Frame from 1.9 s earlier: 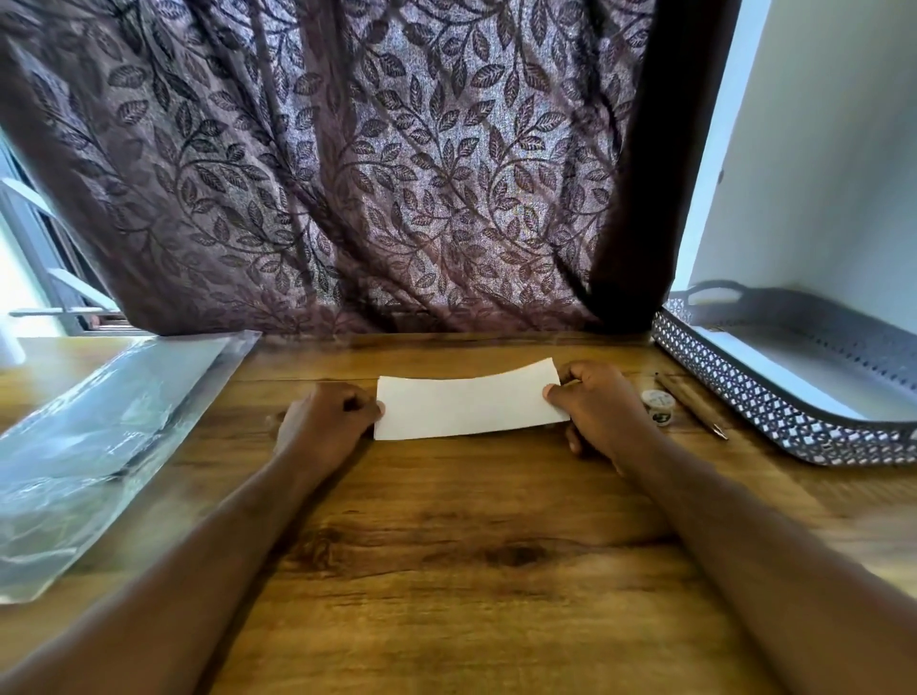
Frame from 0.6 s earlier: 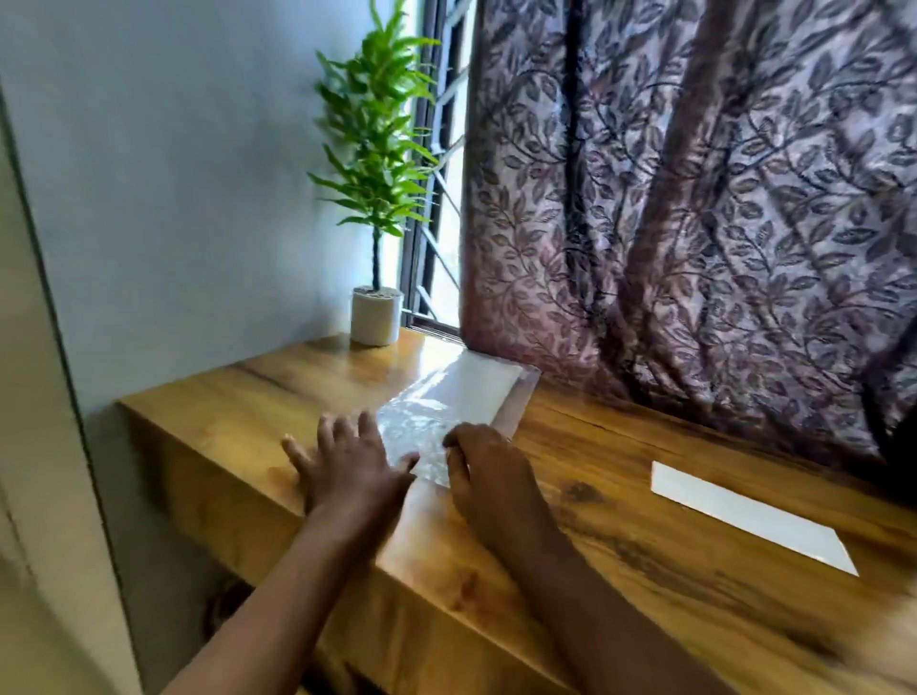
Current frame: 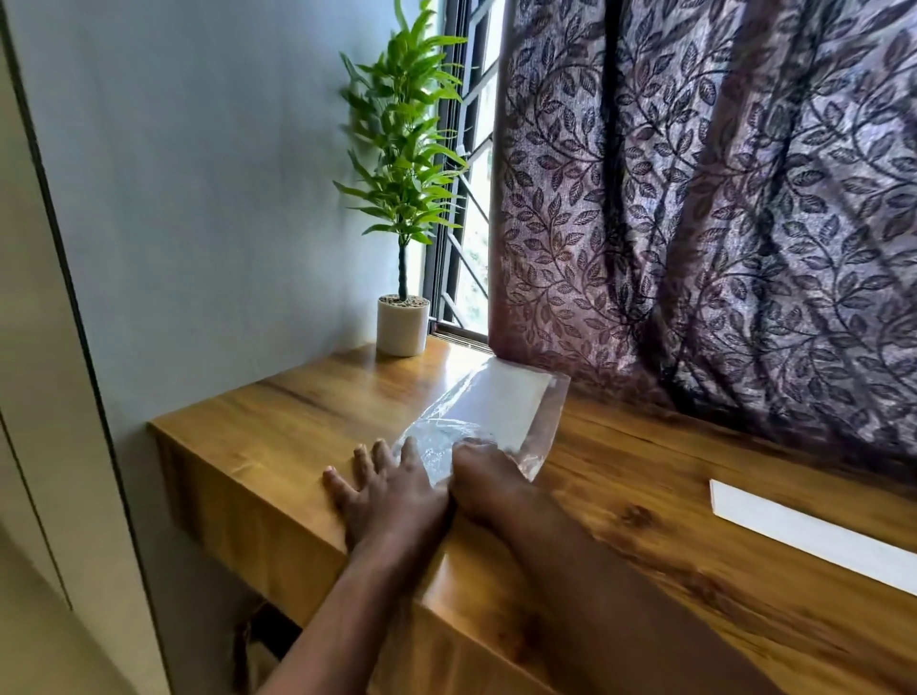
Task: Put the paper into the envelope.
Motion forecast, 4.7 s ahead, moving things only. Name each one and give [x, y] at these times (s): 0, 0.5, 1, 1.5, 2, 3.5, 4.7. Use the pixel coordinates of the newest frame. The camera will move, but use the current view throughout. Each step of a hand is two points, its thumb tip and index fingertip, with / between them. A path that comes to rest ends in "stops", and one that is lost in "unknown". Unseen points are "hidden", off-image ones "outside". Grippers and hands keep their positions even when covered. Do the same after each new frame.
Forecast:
long white envelope: [487, 411] [484, 408] [483, 405] [425, 408] [549, 380] [747, 544] [697, 647]
left hand: [446, 467]/[403, 427] [443, 465]/[398, 424] [433, 461]/[390, 423] [453, 469]/[400, 426] [439, 455]/[400, 437] [699, 435]/[723, 456] [853, 588]/[844, 484]
right hand: [465, 473]/[462, 456] [460, 454]/[458, 447] [447, 453]/[443, 451] [440, 408]/[447, 403] [673, 299]/[654, 283] outside [881, 557]/[855, 526]

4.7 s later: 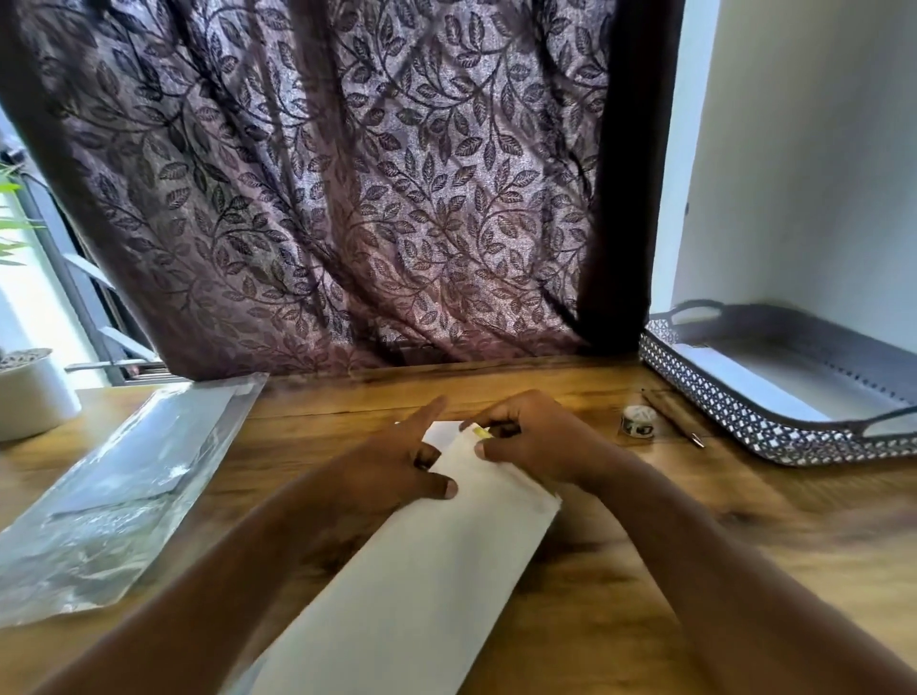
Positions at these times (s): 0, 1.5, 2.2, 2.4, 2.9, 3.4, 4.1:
long white envelope: [415, 588] [399, 533] [401, 541] [406, 542] [406, 536] [389, 516] [372, 451]
left hand: [456, 488]/[450, 394] [444, 437]/[446, 438] [444, 435]/[450, 436] [442, 452]/[451, 439] [441, 443]/[454, 434] [439, 425]/[454, 416] [468, 501]/[459, 380]
right hand: [478, 447]/[464, 427] [473, 457]/[487, 441] [476, 463]/[493, 436] [486, 457]/[493, 431] [473, 443]/[487, 423] [465, 445]/[468, 446] [474, 422]/[461, 420]

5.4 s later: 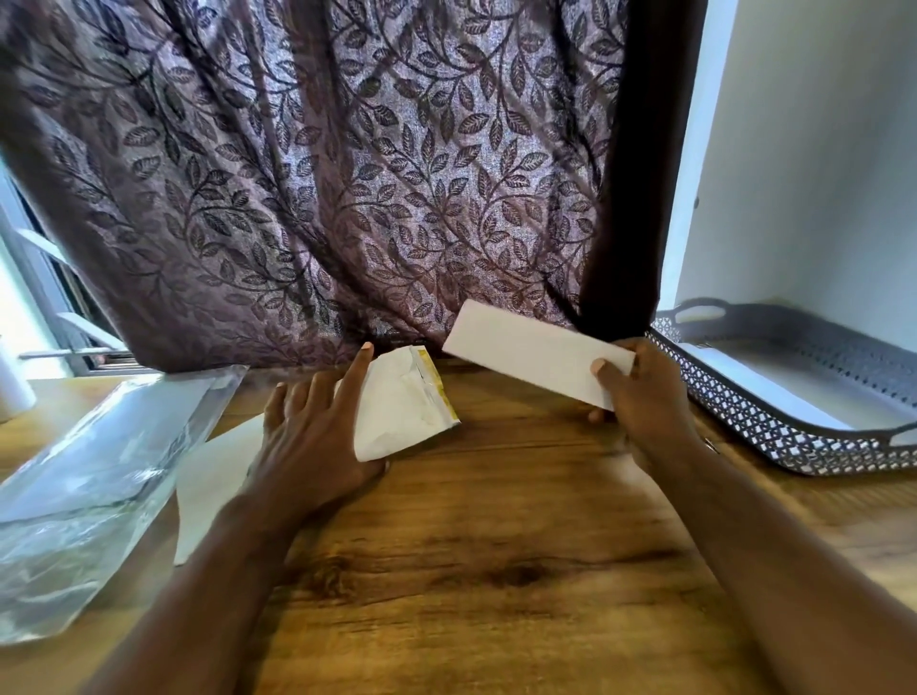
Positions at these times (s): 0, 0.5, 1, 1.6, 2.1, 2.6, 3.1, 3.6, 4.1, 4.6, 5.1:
folded white paper: [536, 353] [507, 388] [506, 414] hidden hidden hidden hidden hidden hidden hidden hidden
long white envelope: [308, 447] [296, 446] [361, 455] [360, 451] [368, 462] [374, 460] [455, 513] [456, 558] [447, 574] [461, 577] [477, 587]
left hand: [398, 472]/[359, 345] [394, 466]/[356, 342] [455, 494]/[433, 362] [445, 483]/[428, 359] [451, 498]/[440, 371] [477, 507]/[437, 363] [458, 436]/[442, 415] [440, 437]/[445, 424] [451, 445]/[452, 448] [461, 471]/[458, 435] [467, 447]/[459, 440]
right hand: [600, 359]/[606, 350] [570, 364]/[568, 361] [504, 401]/[502, 384] [489, 389]/[475, 435] [483, 400]/[458, 431] [472, 423]/[489, 413] [536, 402]/[542, 391] [498, 430]/[483, 419] [481, 438]/[479, 452] [482, 446]/[468, 440] [459, 464]/[472, 470]

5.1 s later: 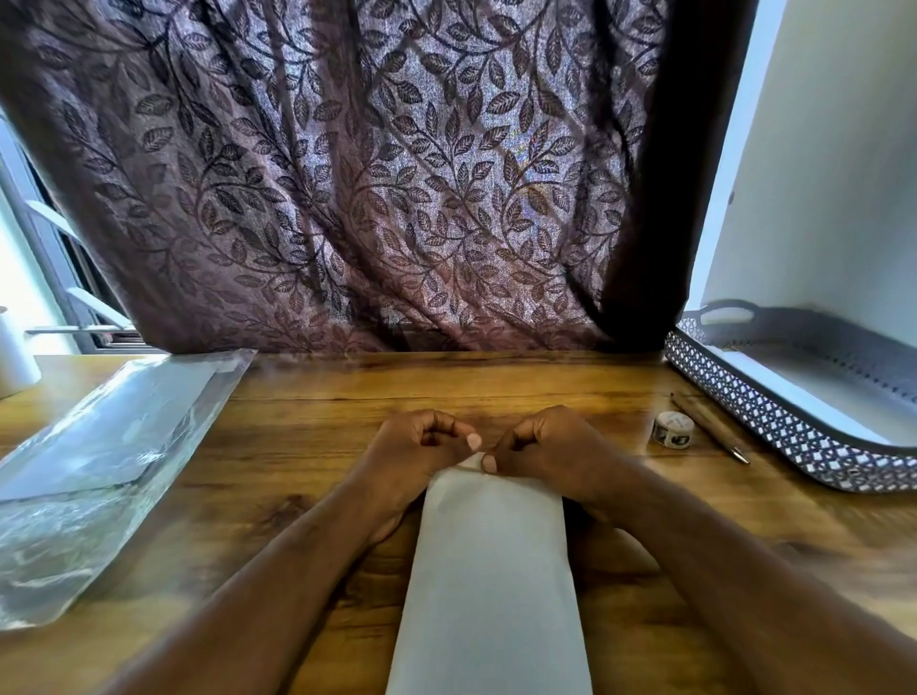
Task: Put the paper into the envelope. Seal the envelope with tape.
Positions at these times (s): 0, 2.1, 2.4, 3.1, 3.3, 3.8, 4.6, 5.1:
long white envelope: [491, 595] [443, 442] [507, 483] [486, 480] stops
small printed tape roll: [672, 430] [672, 430] [672, 430] [672, 430] [672, 430] [667, 431] [487, 422] [492, 424]
right hand: [476, 462]/[488, 470] [511, 386]/[493, 391] [525, 412]/[525, 424] [525, 435]/[532, 420] [547, 418]/[547, 418] [675, 430]/[670, 420] [494, 441]/[498, 432] [491, 445]/[504, 440]

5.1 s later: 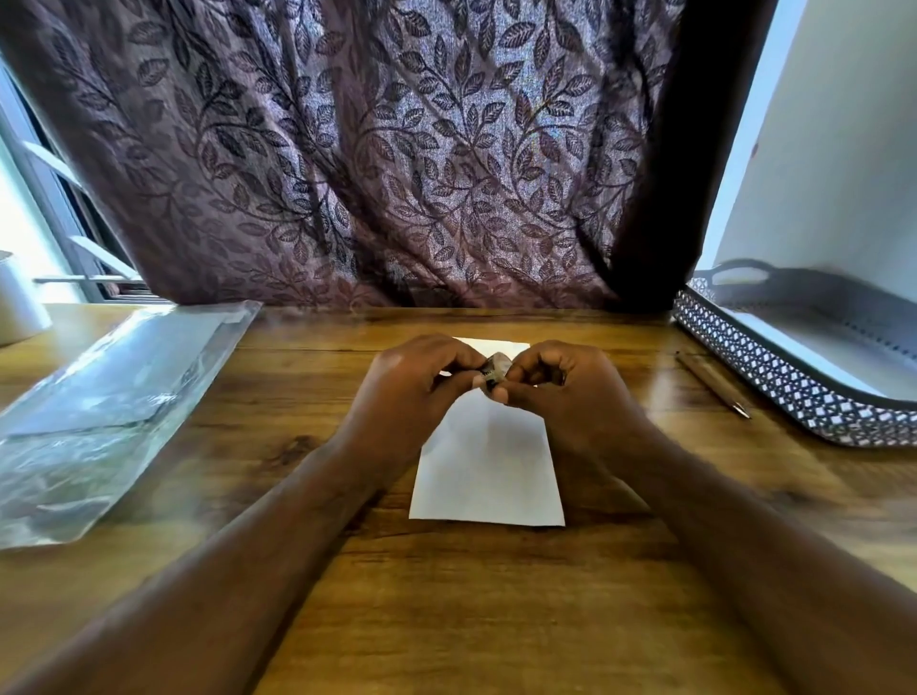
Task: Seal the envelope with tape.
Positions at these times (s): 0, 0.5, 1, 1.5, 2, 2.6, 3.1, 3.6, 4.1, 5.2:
small printed tape roll: [496, 371] [492, 365] [493, 362] [492, 360] [499, 357] [497, 370] [499, 369] [493, 367] [497, 367] [648, 370]
left hand: [475, 378]/[477, 360] [488, 385]/[482, 343] [480, 371]/[479, 349] [462, 342]/[485, 337] [483, 370]/[487, 331] [469, 369]/[476, 355] [477, 365]/[483, 348] [474, 371]/[472, 362] [467, 347]/[469, 350] [451, 343]/[460, 353]
right hand: [494, 392]/[507, 387] [502, 395]/[509, 381] [490, 388]/[504, 381] [493, 388]/[494, 372] [497, 374]/[503, 378] [490, 391]/[500, 390] [495, 381]/[500, 385] [490, 387]/[490, 381] [502, 386]/[504, 366] [635, 370]/[660, 337]

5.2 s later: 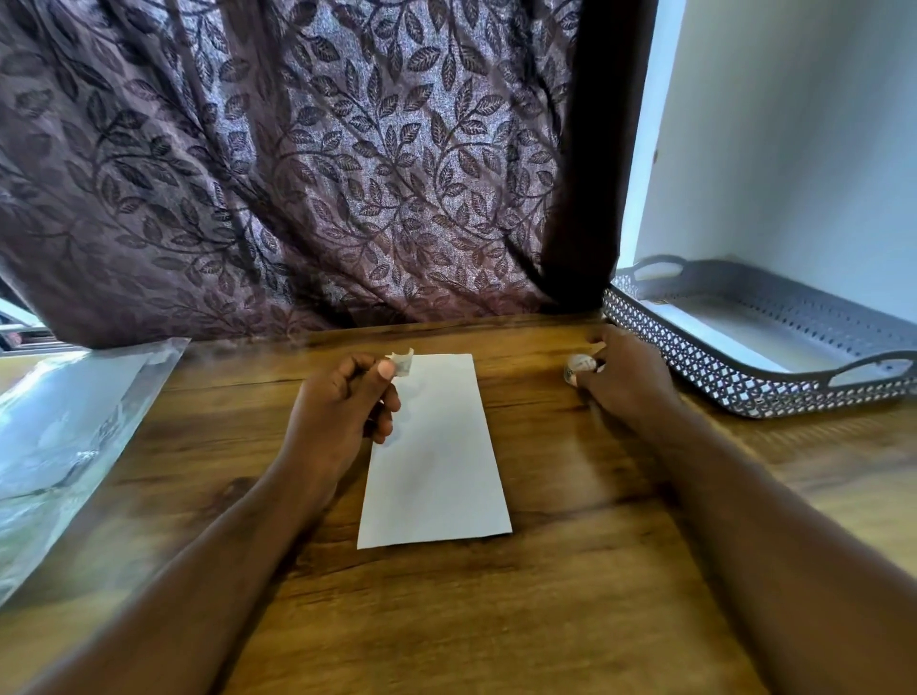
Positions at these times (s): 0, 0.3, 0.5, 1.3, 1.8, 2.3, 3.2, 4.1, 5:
long white envelope: [434, 444] [434, 444] [434, 444] [453, 562] [449, 553] stops
short piece of tape: [400, 363] [404, 364] [396, 360] [433, 392] [451, 428] [454, 428] [441, 420] [445, 420] [459, 421]
left hand: [386, 364]/[397, 373] [394, 365]/[408, 378] [383, 361]/[400, 379] [417, 389]/[412, 415] [426, 424]/[419, 421] [442, 432]/[428, 425] [447, 451]/[432, 408] [442, 444]/[442, 424] [446, 443]/[456, 413]
right hand: [570, 369]/[590, 335] [558, 350]/[573, 330] [428, 400]/[441, 375] [423, 479]/[411, 459] [450, 402]/[472, 434] [459, 424]/[472, 437] [443, 417]/[471, 415] [444, 417]/[477, 408] [468, 424]/[483, 414]

